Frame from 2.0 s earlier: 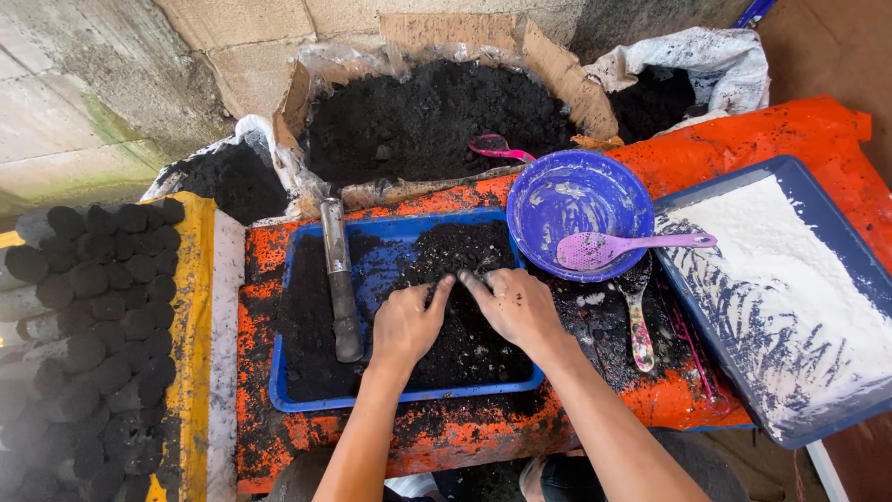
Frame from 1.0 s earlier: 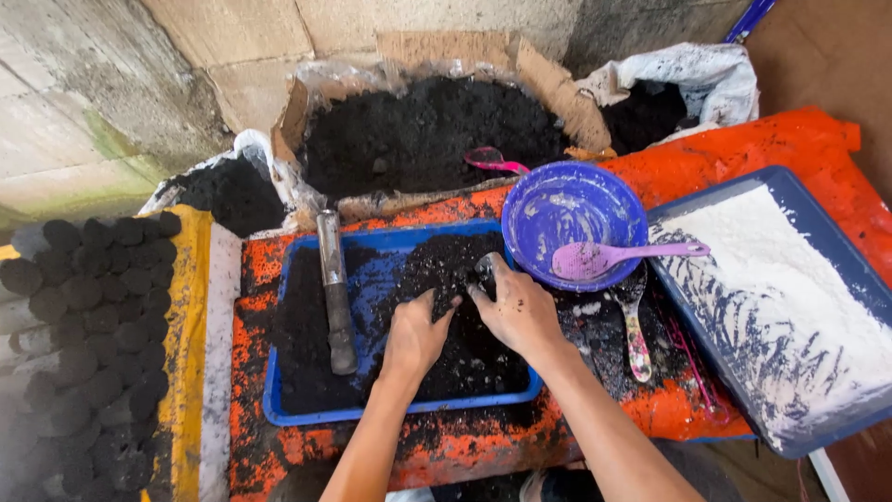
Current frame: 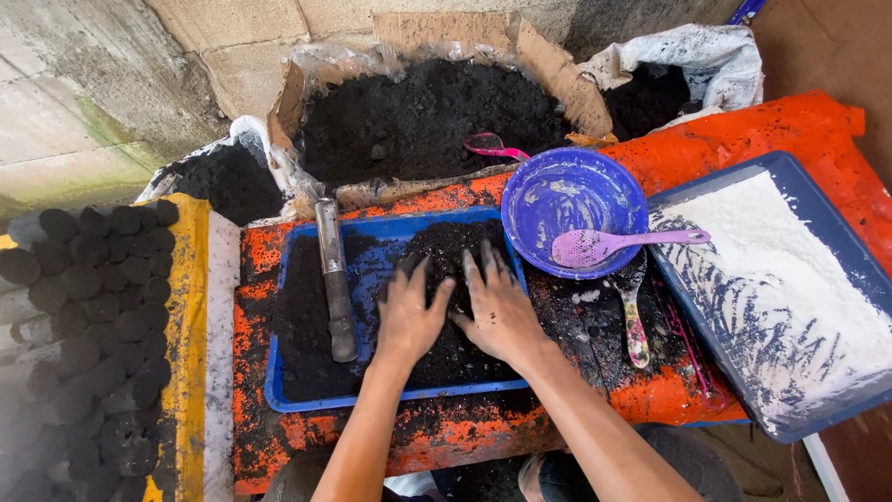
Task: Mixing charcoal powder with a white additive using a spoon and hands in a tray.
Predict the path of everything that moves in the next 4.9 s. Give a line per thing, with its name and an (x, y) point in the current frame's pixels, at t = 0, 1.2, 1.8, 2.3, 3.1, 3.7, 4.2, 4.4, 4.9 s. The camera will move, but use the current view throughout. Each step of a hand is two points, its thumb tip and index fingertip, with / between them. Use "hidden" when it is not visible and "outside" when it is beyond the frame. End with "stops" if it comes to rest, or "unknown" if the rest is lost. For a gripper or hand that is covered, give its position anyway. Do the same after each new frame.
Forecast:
left hand: (452, 278)/(427, 263) (432, 275)/(435, 292) (442, 278)/(423, 289) (435, 283)/(431, 285) (443, 299)/(437, 287) (452, 290)/(443, 287) (439, 276)/(432, 284) (443, 286)/(433, 279) (477, 345)/(457, 298)
right hand: (457, 317)/(464, 254) (447, 287)/(459, 292) (460, 288)/(462, 284) (465, 286)/(469, 285) (460, 273)/(465, 263) (462, 280)/(467, 256) (459, 308)/(459, 299) (455, 281)/(461, 273) (468, 284)/(471, 281)

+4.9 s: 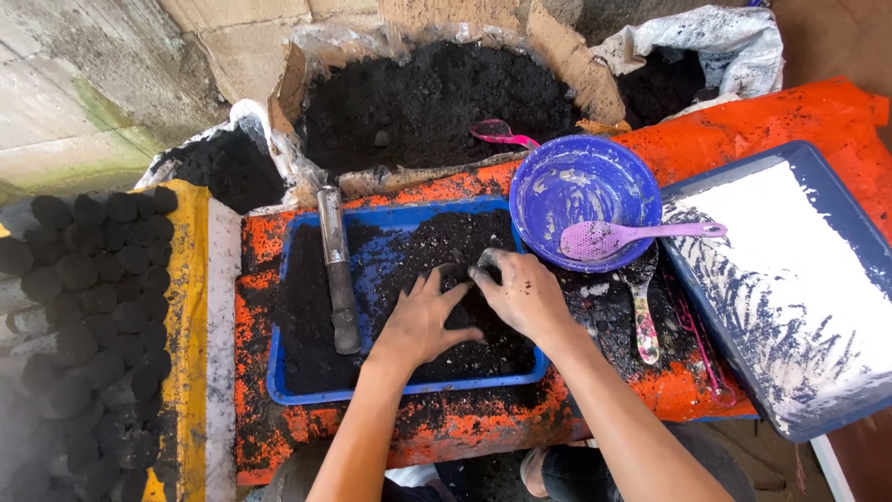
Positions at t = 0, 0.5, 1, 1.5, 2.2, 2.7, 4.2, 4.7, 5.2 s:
left hand: (485, 340)/(465, 290) (453, 277)/(439, 294) (459, 291)/(429, 254) (454, 275)/(434, 271) (447, 280)/(429, 274) (447, 278)/(433, 270) (445, 281)/(437, 279) (442, 283)/(436, 278) (448, 285)/(437, 270)
right hand: (477, 277)/(480, 273) (476, 283)/(473, 265) (468, 318)/(475, 268) (466, 300)/(470, 282) (488, 350)/(486, 318) (486, 330)/(488, 318) (467, 291)/(470, 274) (497, 363)/(512, 352) (493, 334)/(495, 333)

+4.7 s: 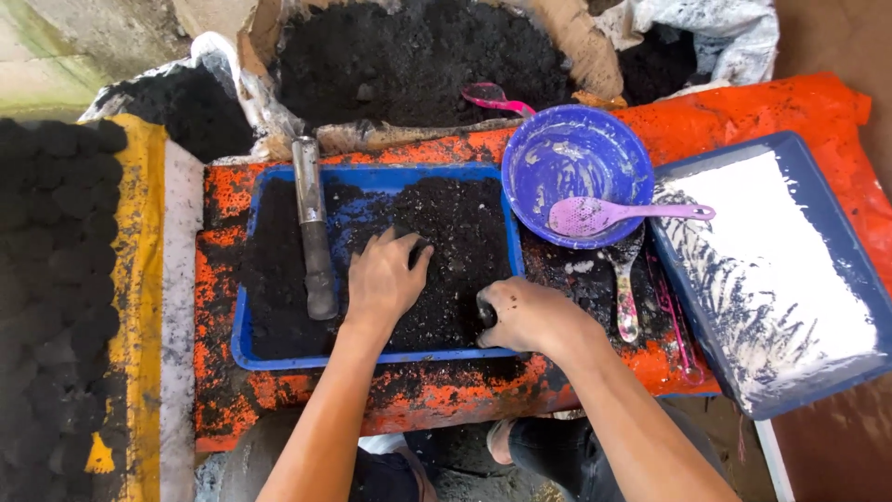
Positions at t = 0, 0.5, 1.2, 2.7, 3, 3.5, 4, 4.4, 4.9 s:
left hand: (426, 249)/(419, 244) (432, 252)/(421, 236) (447, 288)/(447, 232) (436, 227)/(436, 254) (454, 255)/(435, 236) (437, 251)/(426, 234) (445, 302)/(432, 249) (435, 240)/(418, 247) (427, 250)/(425, 243)
right hand: (481, 334)/(495, 324) (476, 305)/(478, 305) (474, 331)/(458, 255) (464, 295)/(465, 258) (468, 325)/(473, 310) (457, 281)/(462, 268) (456, 271)/(458, 256) (463, 284)/(469, 276) (471, 324)/(469, 310)

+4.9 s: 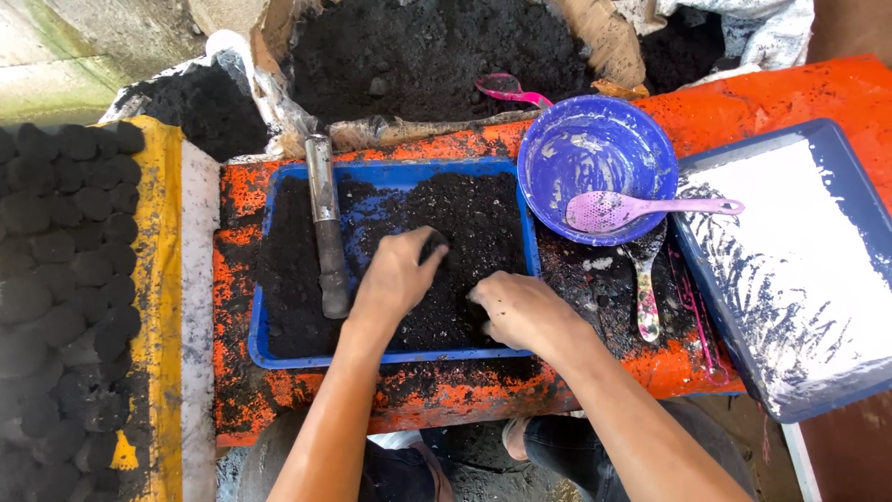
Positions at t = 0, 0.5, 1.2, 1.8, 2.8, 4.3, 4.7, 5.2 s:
left hand: (442, 249)/(439, 242) (452, 287)/(446, 244) (448, 309)/(405, 255) (446, 262)/(434, 259) (452, 283)/(453, 257) (455, 231)/(438, 215) (439, 222)/(442, 241) (445, 227)/(443, 227)
right hand: (486, 324)/(485, 310) (471, 266)/(472, 241) (454, 273)/(457, 246) (466, 250)/(475, 253) (464, 242)/(478, 240) (442, 290)/(455, 236) (452, 233)/(456, 235) (458, 241)/(473, 218)

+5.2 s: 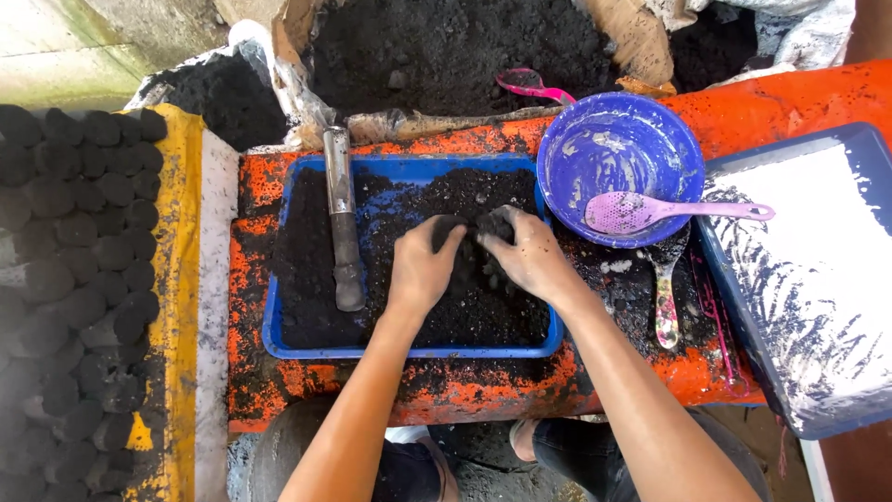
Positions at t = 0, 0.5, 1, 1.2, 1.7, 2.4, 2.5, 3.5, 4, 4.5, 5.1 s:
left hand: (461, 223)/(459, 223) (453, 221)/(450, 242) (457, 229)/(450, 225) (456, 215)/(444, 273) (445, 220)/(439, 222) (444, 223)/(430, 196) (442, 218)/(431, 198) (437, 230)/(417, 209) (463, 260)/(431, 214) (472, 285)/(485, 243) (448, 234)/(440, 245)
right hand: (474, 237)/(489, 215) (481, 232)/(484, 233) (480, 234)/(484, 244) (473, 237)/(485, 239) (473, 246)/(472, 233) (458, 290)/(450, 246) (461, 268)/(463, 246) (461, 245)/(467, 247) (474, 236)/(480, 242) (486, 206)/(483, 184) (443, 300)/(454, 212)

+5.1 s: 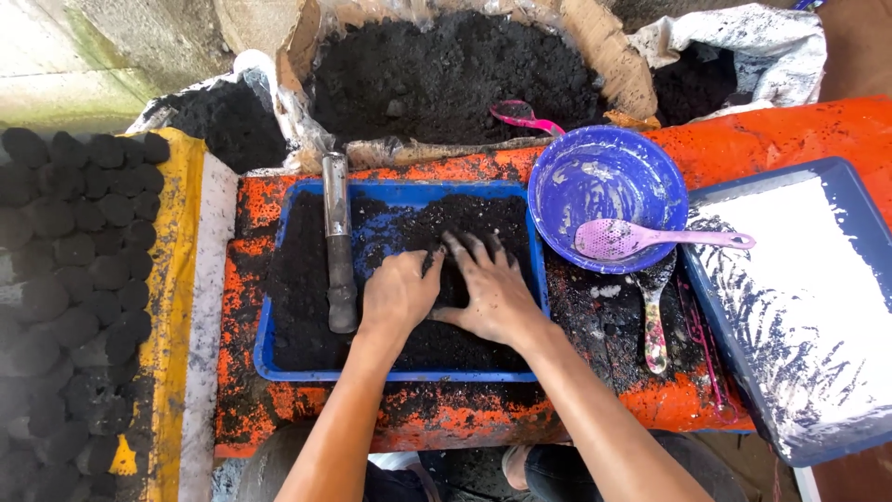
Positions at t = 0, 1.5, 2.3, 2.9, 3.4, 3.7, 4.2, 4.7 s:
left hand: (442, 258)/(435, 269) (441, 262)/(427, 242) (440, 265)/(429, 243) (460, 281)/(458, 260) (449, 267)/(443, 253) (451, 263)/(446, 251) (447, 246)/(450, 253) (447, 244)/(452, 240)
right hand: (437, 324)/(449, 237) (466, 266)/(470, 265) (472, 267)/(479, 259) (483, 284)/(480, 247) (476, 285)/(474, 259) (467, 272)/(476, 258) (467, 255)/(464, 258) (468, 269)/(464, 260)

